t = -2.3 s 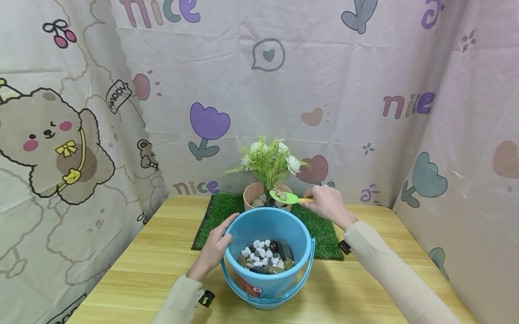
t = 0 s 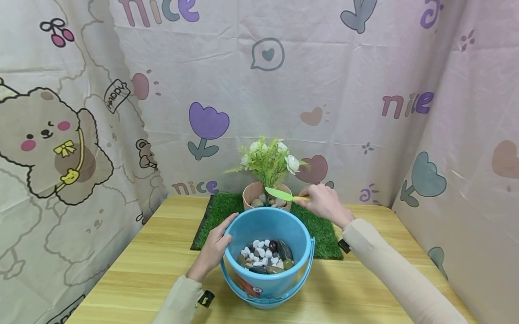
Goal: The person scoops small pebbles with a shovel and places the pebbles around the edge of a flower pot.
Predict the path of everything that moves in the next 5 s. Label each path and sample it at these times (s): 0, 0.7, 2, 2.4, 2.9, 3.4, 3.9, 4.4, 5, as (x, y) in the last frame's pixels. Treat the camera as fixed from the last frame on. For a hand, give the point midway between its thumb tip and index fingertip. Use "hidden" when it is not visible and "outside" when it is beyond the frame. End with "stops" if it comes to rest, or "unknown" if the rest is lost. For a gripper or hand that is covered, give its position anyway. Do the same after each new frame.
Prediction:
small green shovel with orange handle: (286, 196) (283, 205) (280, 237) (286, 247) (286, 248) (279, 241) (273, 238) stops
round dark red pebble: (272, 246) (272, 246) (272, 246) (272, 246) (273, 244) (263, 238) (255, 234) (252, 232) (252, 231)
right hand: (292, 204) (291, 212) (288, 241) (294, 246) (290, 247) (285, 243) (281, 245) (277, 242) (278, 240)

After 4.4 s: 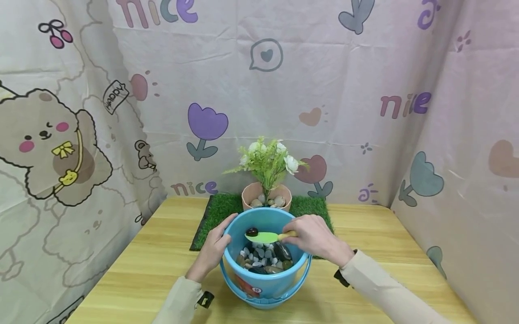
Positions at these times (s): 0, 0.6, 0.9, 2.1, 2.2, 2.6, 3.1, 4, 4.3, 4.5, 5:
small green shovel with orange handle: (271, 238) (271, 237) (271, 236) (271, 235) (271, 235) (270, 233) (270, 231) (283, 212) (287, 204) (289, 202) (290, 197)
round dark red pebble: (251, 232) (251, 231) (251, 229) (250, 229) (249, 229) (247, 225) (251, 223) (267, 205) (273, 197) (276, 196) (279, 193)
right hand: (276, 242) (277, 240) (278, 240) (279, 239) (279, 240) (278, 239) (281, 237) (291, 217) (295, 209) (295, 206) (293, 200)

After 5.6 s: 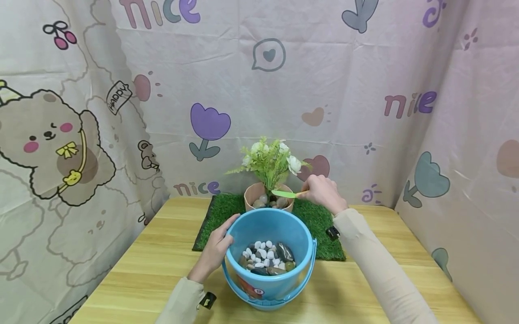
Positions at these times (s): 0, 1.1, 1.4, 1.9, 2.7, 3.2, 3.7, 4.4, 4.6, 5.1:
small green shovel with orange handle: (291, 195) (289, 197) (288, 199) (283, 208) (281, 228) (287, 247) (291, 256) (291, 256) (290, 256) (287, 249)
long dark gray pebble: (285, 253) (285, 253) (285, 253) (285, 253) (285, 253) (285, 253) (285, 253) (282, 249) (281, 247) (277, 245)
right hand: (295, 199) (293, 203) (291, 205) (289, 216) (289, 232) (292, 249) (295, 251) (295, 252) (295, 253) (293, 249)

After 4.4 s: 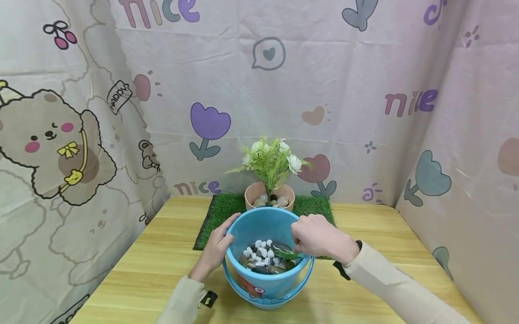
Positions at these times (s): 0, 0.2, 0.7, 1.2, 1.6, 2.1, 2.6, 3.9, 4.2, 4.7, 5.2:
small green shovel with orange handle: (291, 255) (290, 255) (288, 248) (285, 241) (280, 236) (278, 232) stops
long dark gray pebble: (282, 248) (281, 247) (277, 244) (273, 238) (264, 231) (259, 226) (259, 226) (257, 220) (258, 218) (258, 217) (263, 218)
right hand: (295, 251) (296, 252) (294, 248) (292, 246) (287, 241) (286, 236) stops

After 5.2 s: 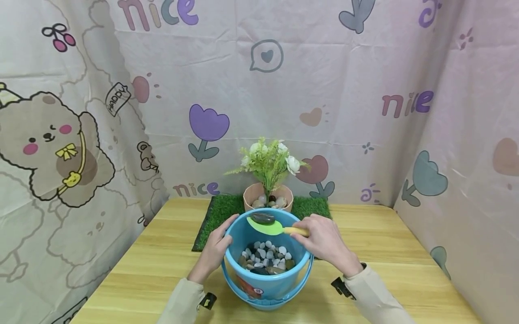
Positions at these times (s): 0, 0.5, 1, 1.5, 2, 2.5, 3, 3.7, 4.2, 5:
small green shovel with orange handle: (276, 229) (276, 228) (277, 229) (278, 230) (279, 209) (283, 199) (278, 202) (277, 203) (276, 197) (274, 192)
long dark gray pebble: (262, 219) (263, 219) (262, 220) (262, 226) (266, 203) (272, 193) (265, 200) hidden hidden hidden
right hand: (287, 234) (288, 234) (288, 234) (290, 235) (291, 216) (292, 205) (287, 202) (284, 201) (288, 192) (288, 194)

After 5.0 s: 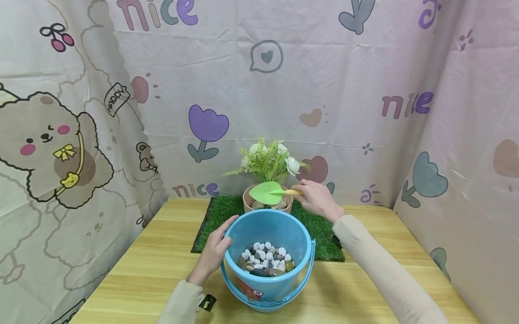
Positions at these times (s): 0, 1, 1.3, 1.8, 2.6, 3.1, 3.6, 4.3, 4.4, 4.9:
small green shovel with orange handle: (274, 193) (273, 198) (272, 200) (269, 210) (270, 225) (270, 234) (270, 242) (264, 254) stops
right hand: (287, 195) (287, 201) (286, 204) (284, 214) (284, 224) (284, 231) (282, 239) (271, 251) stops

